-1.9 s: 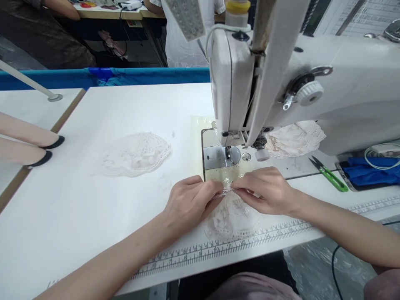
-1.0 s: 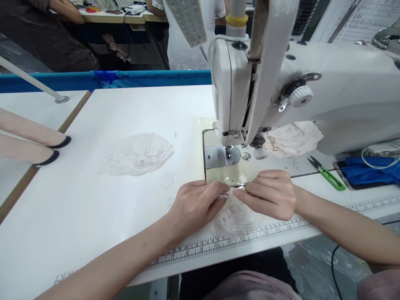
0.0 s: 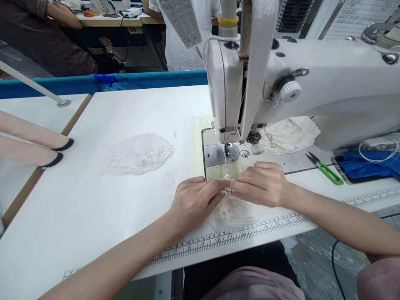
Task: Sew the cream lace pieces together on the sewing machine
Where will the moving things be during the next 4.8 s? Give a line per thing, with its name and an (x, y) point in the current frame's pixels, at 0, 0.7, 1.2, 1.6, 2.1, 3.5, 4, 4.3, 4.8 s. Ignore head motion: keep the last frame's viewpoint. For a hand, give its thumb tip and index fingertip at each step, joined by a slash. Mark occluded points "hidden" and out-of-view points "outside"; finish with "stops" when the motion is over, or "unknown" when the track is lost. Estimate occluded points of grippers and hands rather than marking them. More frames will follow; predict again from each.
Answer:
cream lace piece: (231, 212) (231, 218) (231, 216) (238, 200) (242, 188) (237, 176) (233, 170) (230, 165) (231, 161)
left hand: (224, 185)/(228, 187) (227, 192)/(228, 193) (229, 189)/(221, 198) (226, 182)/(227, 173) (227, 182)/(233, 170) (229, 176)/(233, 161) (227, 174)/(231, 160) (226, 194)/(226, 186) (222, 175)/(224, 177)
right hand: (231, 186)/(235, 187) (241, 198)/(241, 200) (234, 186)/(237, 188) (230, 167)/(231, 169) (249, 157)/(240, 153) (245, 162)/(236, 155) (248, 157)/(237, 151) (243, 184)/(242, 181) (242, 175)/(238, 170)

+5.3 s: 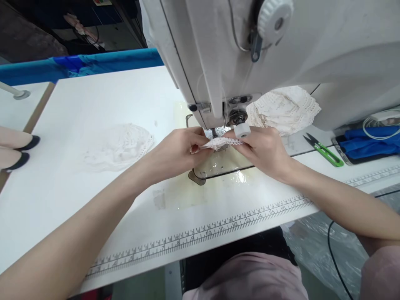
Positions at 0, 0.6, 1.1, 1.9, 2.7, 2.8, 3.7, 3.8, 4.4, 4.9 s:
cream lace piece: (219, 140) (219, 152) (217, 151) (218, 146) (215, 141) (214, 139) (213, 135) (211, 134) (213, 133) (214, 162)
left hand: (213, 149)/(212, 158) (213, 171)/(222, 163) (213, 172)/(224, 161) (213, 161)/(220, 150) (212, 158)/(220, 149) (212, 162)/(220, 151) (211, 158)/(219, 147) (212, 158)/(219, 146) (211, 155)/(210, 136) (207, 157)/(216, 147)
right hand: (237, 138)/(231, 143) (235, 162)/(231, 166) (235, 161)/(228, 165) (230, 151)/(224, 152) (231, 146)/(224, 148) (228, 151)/(223, 150) (226, 150)/(227, 149) (225, 150)/(226, 149) (228, 148)/(226, 147) (227, 155)/(218, 153)

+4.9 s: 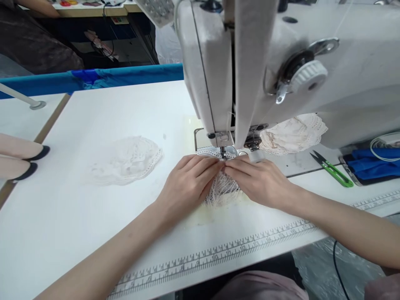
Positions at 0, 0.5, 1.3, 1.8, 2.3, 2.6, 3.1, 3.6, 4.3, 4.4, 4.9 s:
cream lace piece: (223, 179) (229, 179) (230, 175) (227, 170) (227, 170) (225, 168) (224, 164) (222, 159) (220, 153) (219, 152) (218, 148)
left hand: (216, 174)/(225, 164) (227, 184)/(228, 167) (225, 180)/(228, 167) (223, 186)/(228, 171) (217, 187)/(228, 175) (218, 183)/(227, 171) (218, 184)/(226, 171) (227, 191)/(229, 174) (225, 183)/(226, 165) (225, 183)/(225, 165) (225, 178)/(224, 158)
right hand: (236, 173)/(227, 170) (235, 168)/(235, 164) (237, 168)/(234, 165) (241, 173)/(231, 175) (239, 179)/(231, 181) (238, 177)/(230, 177) (237, 175)/(229, 175) (236, 176)/(229, 173) (232, 174)/(229, 163) (232, 174)/(229, 163) (233, 168)/(234, 162)

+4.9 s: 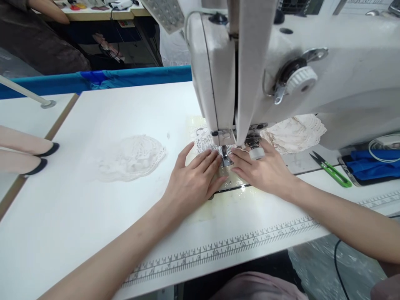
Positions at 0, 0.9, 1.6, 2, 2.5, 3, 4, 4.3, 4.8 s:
cream lace piece: (219, 147) (221, 203) (230, 209) (229, 213) (231, 214) (236, 217) (244, 201) (241, 194) (241, 185)
left hand: (226, 176)/(224, 156) (216, 178)/(208, 171) (214, 177)/(216, 181) (217, 181)/(222, 186) (219, 181)/(222, 186) (218, 182)/(226, 182) (222, 186)/(231, 180) (223, 179)/(232, 169) (223, 182)/(232, 169)
right hand: (233, 166)/(234, 160) (234, 205)/(240, 204) (231, 180)/(232, 172) (236, 181)/(230, 176) (238, 183)/(226, 181) (238, 196)/(236, 196) (229, 161)/(231, 160) (234, 168)/(236, 162) (233, 164)/(236, 157)

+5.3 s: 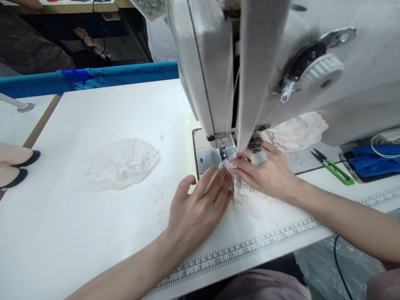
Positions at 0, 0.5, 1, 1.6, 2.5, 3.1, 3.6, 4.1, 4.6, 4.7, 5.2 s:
cream lace piece: (244, 190) (246, 192) (243, 190) (242, 185) (239, 177) (234, 166) (233, 158) (233, 164) (231, 165) (231, 166) (230, 162)
left hand: (226, 190)/(234, 176) (227, 192)/(234, 179) (229, 189)/(231, 175) (230, 187)/(230, 172) (230, 185)/(230, 168) (222, 183)/(231, 169) (226, 157)/(233, 161) (225, 180)/(233, 175) (227, 190)/(236, 175) (227, 189)/(236, 175) (228, 180)/(228, 168)
right hand: (235, 166)/(236, 164) (235, 169)/(232, 162) (233, 172)/(236, 169) (234, 167)/(236, 159) (236, 164)/(234, 153) (244, 173)/(240, 174) (240, 161)/(237, 159) (243, 170)/(238, 173) (244, 171)/(238, 177) (245, 170)/(237, 175) (243, 164)/(231, 164)

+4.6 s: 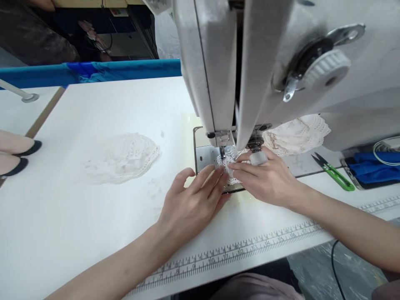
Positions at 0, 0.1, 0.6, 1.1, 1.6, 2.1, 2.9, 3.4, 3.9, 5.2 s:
cream lace piece: (230, 165) (230, 166) (230, 162) (228, 167) (227, 165) (228, 164) (240, 172) (212, 168) (197, 160) (198, 164)
left hand: (225, 189)/(234, 176) (225, 189)/(234, 176) (226, 180)/(227, 168) (226, 183)/(226, 173) (225, 178)/(224, 170) (223, 173)/(223, 164) (231, 184)/(232, 170) (196, 163)/(204, 157) (226, 183)/(226, 168) (222, 180)/(223, 168)
right hand: (243, 171)/(236, 177) (244, 170)/(236, 176) (242, 165)/(231, 164) (233, 181)/(228, 170) (232, 178)/(228, 165) (232, 175)/(229, 163) (245, 157)/(235, 156) (253, 165)/(237, 168) (249, 170)/(232, 171) (233, 164)/(229, 167)

